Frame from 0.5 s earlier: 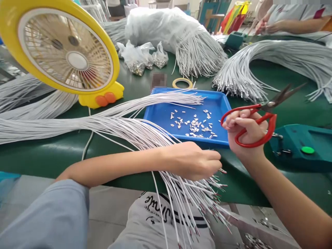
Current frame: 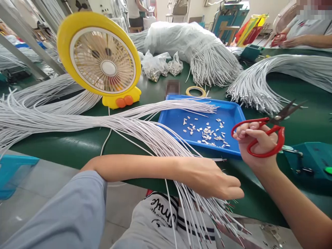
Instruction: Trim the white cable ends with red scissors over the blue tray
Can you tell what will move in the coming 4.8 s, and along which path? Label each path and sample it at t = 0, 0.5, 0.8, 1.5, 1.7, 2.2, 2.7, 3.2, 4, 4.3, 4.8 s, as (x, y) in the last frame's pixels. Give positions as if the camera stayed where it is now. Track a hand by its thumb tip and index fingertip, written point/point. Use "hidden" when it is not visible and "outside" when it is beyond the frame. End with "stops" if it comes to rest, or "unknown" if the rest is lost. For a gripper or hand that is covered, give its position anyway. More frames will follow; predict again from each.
red-handled scissors: (270, 126) (270, 125) (271, 125) (272, 125) (271, 124) (250, 131) (252, 136) (256, 134) (240, 132) stops
white cable: hidden hidden (175, 101) (216, 112) (232, 168) (214, 137) (219, 141) (218, 142) (217, 144) (219, 142) (219, 141)
left hand: (226, 186)/(227, 190) (204, 125)/(204, 125) (171, 108)/(172, 108) (206, 115)/(206, 117) (230, 177)/(224, 176) (226, 143)/(222, 142) (227, 147)/(223, 147) (226, 145)/(219, 147) (221, 148)/(220, 149) (222, 147)/(219, 147) (227, 149)/(218, 145)
right hand: (245, 131)/(253, 131) (244, 130)/(252, 131) (244, 130)/(252, 131) (245, 129)/(253, 130) (242, 128)/(249, 130) (224, 135)/(226, 133) (224, 137)/(230, 137) (226, 138)/(231, 137) (220, 141)/(224, 139) stops

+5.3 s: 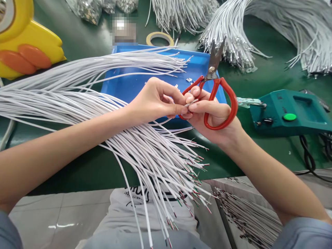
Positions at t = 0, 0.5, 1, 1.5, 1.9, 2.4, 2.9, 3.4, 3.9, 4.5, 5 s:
red-handled scissors: (213, 82) (232, 74) (227, 77) (203, 88) (193, 91) (192, 93) (194, 93) (194, 93) (193, 93) (191, 101) (212, 86)
white cable: (187, 105) (185, 100) (183, 99) (171, 91) (168, 98) (166, 99) (167, 98) (166, 97) (166, 97) (165, 100) (179, 79)
left hand: (190, 113)/(187, 110) (194, 108)/(184, 107) (191, 102)/(184, 105) (180, 78)/(180, 85) (180, 81)/(177, 90) (179, 83)/(175, 92) (180, 83)/(177, 90) (179, 82)/(178, 88) (179, 81)/(175, 92) (179, 87)/(176, 93) (186, 84)/(185, 84)
right hand: (188, 109)/(195, 97) (195, 93)/(202, 90) (192, 97)/(198, 96) (190, 96)/(198, 93) (187, 97)/(192, 93) (183, 100)/(194, 105) (185, 98)/(194, 95) (187, 96)/(194, 99) (187, 96)/(194, 100) (184, 103)/(194, 111) (193, 86)/(204, 101)

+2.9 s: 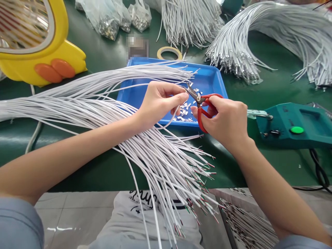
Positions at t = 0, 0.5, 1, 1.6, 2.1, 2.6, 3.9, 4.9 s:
red-handled scissors: (201, 104) (202, 104) (201, 104) (199, 112) (219, 99) (247, 98) (242, 92) (240, 95)
white cable: (177, 109) (177, 108) (177, 108) (175, 111) (190, 94) (195, 105) (195, 111) (192, 103)
left hand: (190, 96)/(187, 103) (190, 95)/(189, 101) (189, 95)/(185, 104) (189, 99)/(187, 105) (197, 99)/(195, 98) (196, 111)/(199, 111) (201, 116)/(195, 116) (196, 107)/(195, 111)
right hand: (193, 108)/(201, 105) (195, 107)/(201, 109) (195, 107)/(201, 110) (192, 113)/(201, 121) (202, 99)/(211, 112) (210, 104)/(218, 107) (202, 109)/(214, 111) (205, 105)/(213, 104)

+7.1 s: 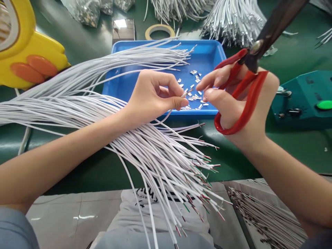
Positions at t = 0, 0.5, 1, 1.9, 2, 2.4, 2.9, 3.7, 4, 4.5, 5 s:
red-handled scissors: (250, 64) (233, 83) (245, 69) (318, 151) (308, 154) (274, 137) (289, 145) stops
white cable: (183, 95) (182, 96) (186, 102) (176, 110) (170, 118) (170, 117) (187, 106) (192, 115) (184, 130) (186, 106) (196, 100)
green tester box with clips: (307, 100) (307, 100) (307, 100) (307, 100) (307, 100) (307, 100) (307, 100) (307, 100) (307, 100) outside outside
left hand: (193, 104)/(181, 102) (199, 103)/(178, 103) (187, 98)/(177, 105) (202, 94)/(199, 88) (205, 97)/(208, 82) (197, 104)/(203, 88) (190, 105)/(200, 94) (182, 108)/(203, 110) (187, 106)/(204, 95) (190, 109)/(200, 97) (208, 105)/(208, 94)
right hand: (201, 89)/(214, 94) (186, 100)/(206, 97) (191, 100)/(207, 95) (268, 142)/(274, 142) (279, 149)/(281, 148) (270, 142)/(270, 138) (191, 110)/(199, 92) (196, 110)/(202, 122) (218, 115)/(221, 129) (268, 100)/(266, 92) (274, 98)/(271, 96)

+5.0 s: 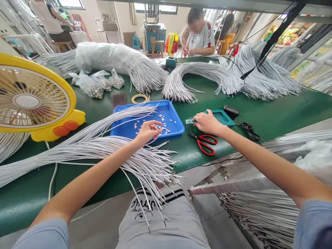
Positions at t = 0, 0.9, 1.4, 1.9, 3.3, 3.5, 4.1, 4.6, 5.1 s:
red-handled scissors: (202, 141) (202, 141) (202, 141) (202, 141) (202, 141) (202, 141) (202, 141) (182, 151) (203, 130)
white cable: (159, 130) (165, 141) (164, 141) (163, 142) (163, 137) (164, 135) (165, 134) (166, 133) (169, 137)
green tester box with clips: (219, 120) (216, 128) (204, 135) (199, 137) hidden hidden (212, 122) stops
left hand: (163, 131)/(164, 127) (164, 141)/(166, 137) (163, 141)/(165, 138) (162, 141)/(164, 138) (164, 138)/(165, 131) (166, 137)/(166, 135) (166, 134)/(168, 135) (168, 132)/(169, 136) (169, 135)/(171, 140)
right hand: (196, 123)/(196, 122) (193, 132)/(195, 133) (181, 138)/(183, 141) (177, 139)/(179, 144) unknown

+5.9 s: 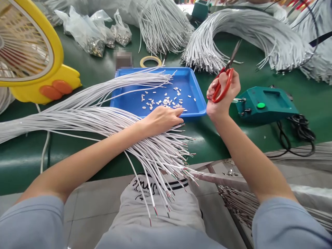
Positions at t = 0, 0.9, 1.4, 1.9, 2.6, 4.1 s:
red-handled scissors: (226, 73) (221, 76) (219, 77) (218, 78) (218, 77) (214, 81)
white cable: (181, 115) (175, 117) (171, 113) (172, 121) hidden hidden
left hand: (178, 120)/(175, 123) (177, 109)/(178, 114) (172, 104)/(175, 109) (174, 104)/(178, 107) (182, 122)/(173, 124) (178, 129)/(176, 134)
right hand: (225, 68)/(221, 70) (219, 72)/(219, 77) (215, 73)/(217, 77) (215, 73)/(217, 77) (216, 71)/(217, 77) (207, 76)/(210, 78)

